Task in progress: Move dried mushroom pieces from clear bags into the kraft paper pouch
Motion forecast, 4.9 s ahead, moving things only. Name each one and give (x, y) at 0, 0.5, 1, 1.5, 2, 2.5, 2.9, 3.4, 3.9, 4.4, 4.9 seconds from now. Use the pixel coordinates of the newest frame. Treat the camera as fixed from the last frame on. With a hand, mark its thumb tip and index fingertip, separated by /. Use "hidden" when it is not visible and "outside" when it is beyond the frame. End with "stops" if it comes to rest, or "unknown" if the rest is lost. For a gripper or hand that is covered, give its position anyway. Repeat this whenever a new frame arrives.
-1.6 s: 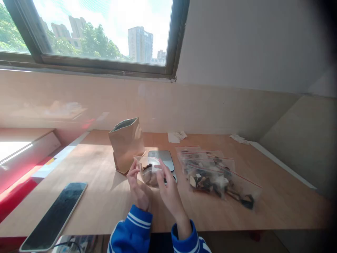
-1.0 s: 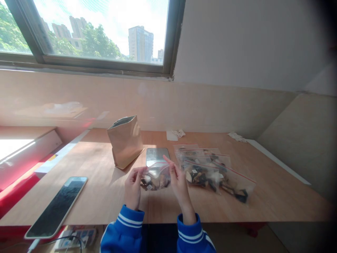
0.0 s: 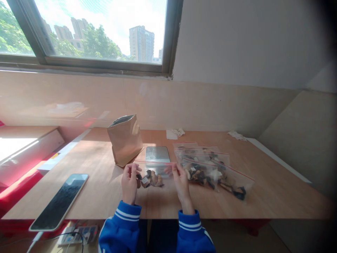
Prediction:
clear zip bag of dried mushrooms: (153, 176) (152, 179) (154, 179) (153, 179) (153, 181) stops
left hand: (135, 165)/(138, 168) (137, 169)/(138, 168) (136, 171)/(137, 169) (137, 170)/(137, 170) (139, 172)/(138, 172) (142, 174)/(142, 173) (141, 174)/(141, 175) (141, 174)/(142, 174) (142, 174)/(142, 174) (144, 176)/(144, 175) (145, 175)/(145, 176)
right hand: (174, 164)/(166, 167) (170, 171)/(167, 169) (174, 169)/(169, 167) (173, 169)/(168, 170) (170, 171)/(169, 172) (167, 172)/(165, 170) (166, 173)/(165, 174) (166, 172)/(163, 170) (167, 172)/(166, 174) (165, 173)/(165, 172) (163, 173)/(162, 174)

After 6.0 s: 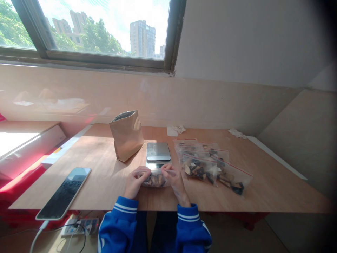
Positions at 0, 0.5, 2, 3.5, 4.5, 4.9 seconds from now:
clear zip bag of dried mushrooms: (155, 178) (153, 177) (158, 176) (154, 173) (157, 176) (201, 179)
left hand: (149, 172)/(150, 172) (149, 173)/(150, 172) (154, 175)/(156, 171) (150, 163)/(151, 166) (136, 161)/(152, 167) (134, 160)/(147, 163)
right hand: (162, 171)/(163, 175) (159, 172)/(159, 174) (162, 172)/(162, 173) (159, 163)/(156, 168) (181, 159)/(166, 169) (223, 160)/(213, 167)

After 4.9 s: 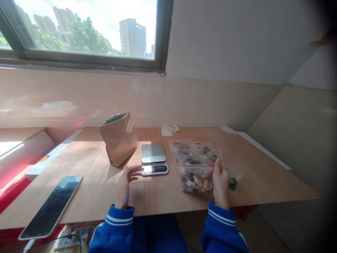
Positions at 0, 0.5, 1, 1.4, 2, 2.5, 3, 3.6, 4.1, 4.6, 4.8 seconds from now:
clear zip bag of dried mushrooms: (196, 179) (194, 178) (196, 179) (196, 180) (197, 182) (192, 184) (137, 171) (135, 181) (138, 184) (140, 184) (143, 182)
left hand: (128, 166)/(141, 167) (114, 166)/(108, 163) (125, 152)/(119, 145) (120, 160)/(106, 151) (110, 173)/(111, 170) (118, 174)/(120, 175) (141, 176)/(146, 176) (139, 178)/(142, 184) (137, 178)/(137, 192) (142, 177)/(140, 188) (132, 177)/(129, 191)
right hand: (217, 159)/(207, 165) (200, 171)/(197, 168) (201, 172)/(196, 170) (202, 172)/(200, 169) (203, 174)/(199, 173) (198, 174)/(194, 174) (143, 176)/(140, 182) (138, 181)/(142, 185) (140, 177)/(140, 184) (138, 177)/(140, 185) (156, 168)/(159, 178)

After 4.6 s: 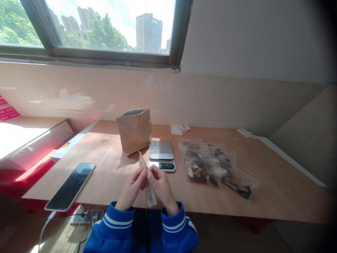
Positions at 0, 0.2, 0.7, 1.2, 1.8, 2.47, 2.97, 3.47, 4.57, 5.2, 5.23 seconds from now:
clear zip bag of dried mushrooms: (146, 177) (149, 175) (151, 172) (143, 167) (141, 160) (140, 161) stops
left hand: (149, 171)/(146, 181) (139, 169)/(136, 182) (136, 168)/(146, 167) (132, 160)/(142, 157) (134, 154)/(141, 152) (134, 156)/(141, 152) (132, 156)/(140, 153) stops
right hand: (145, 170)/(146, 178) (163, 164)/(165, 174) (167, 164)/(165, 172) (152, 162)/(145, 159) (137, 162)/(137, 160) (135, 161)/(136, 162) (137, 170)/(132, 165) (139, 170)/(135, 163) (135, 175)/(133, 165) (138, 166)/(139, 160) (138, 164)/(140, 159)

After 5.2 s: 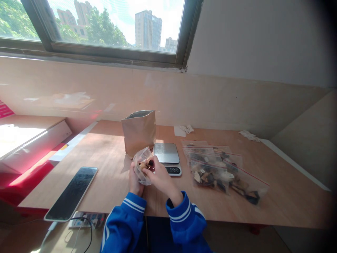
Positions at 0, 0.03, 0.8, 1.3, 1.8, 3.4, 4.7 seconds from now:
handful of dried mushroom pieces: (147, 165) (147, 165) (150, 158) (150, 162) (149, 158) (141, 117) hidden
right hand: (144, 171)/(146, 164) (145, 169)/(146, 164) (148, 160)/(148, 156) (144, 163)/(146, 160) (144, 161)/(144, 156) (137, 117)/(136, 115) (141, 170)/(143, 170)

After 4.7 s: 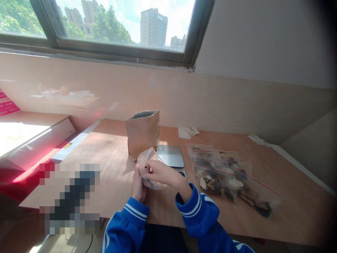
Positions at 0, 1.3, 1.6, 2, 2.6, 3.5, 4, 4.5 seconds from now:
clear zip bag of dried mushrooms: (148, 168) (147, 167) (148, 168) (147, 167) (148, 168) (148, 167) (148, 165) (153, 157)
handful of dark dried mushroom pieces: hidden (147, 169) (149, 162) (158, 137) (148, 113) (147, 116) hidden hidden
left hand: (140, 163)/(148, 162) (138, 164)/(145, 159) (139, 163)/(146, 158) (139, 165)/(145, 159) (141, 164)/(147, 160) (140, 165)/(146, 159) (138, 164)/(145, 157) (146, 167)/(149, 155)
right hand: (145, 174)/(146, 173) (147, 176)/(142, 174) (147, 168)/(142, 164) (156, 137)/(158, 132) (146, 115)/(145, 111) (143, 115)/(143, 113) (156, 138)/(150, 141) (154, 154)/(150, 154)

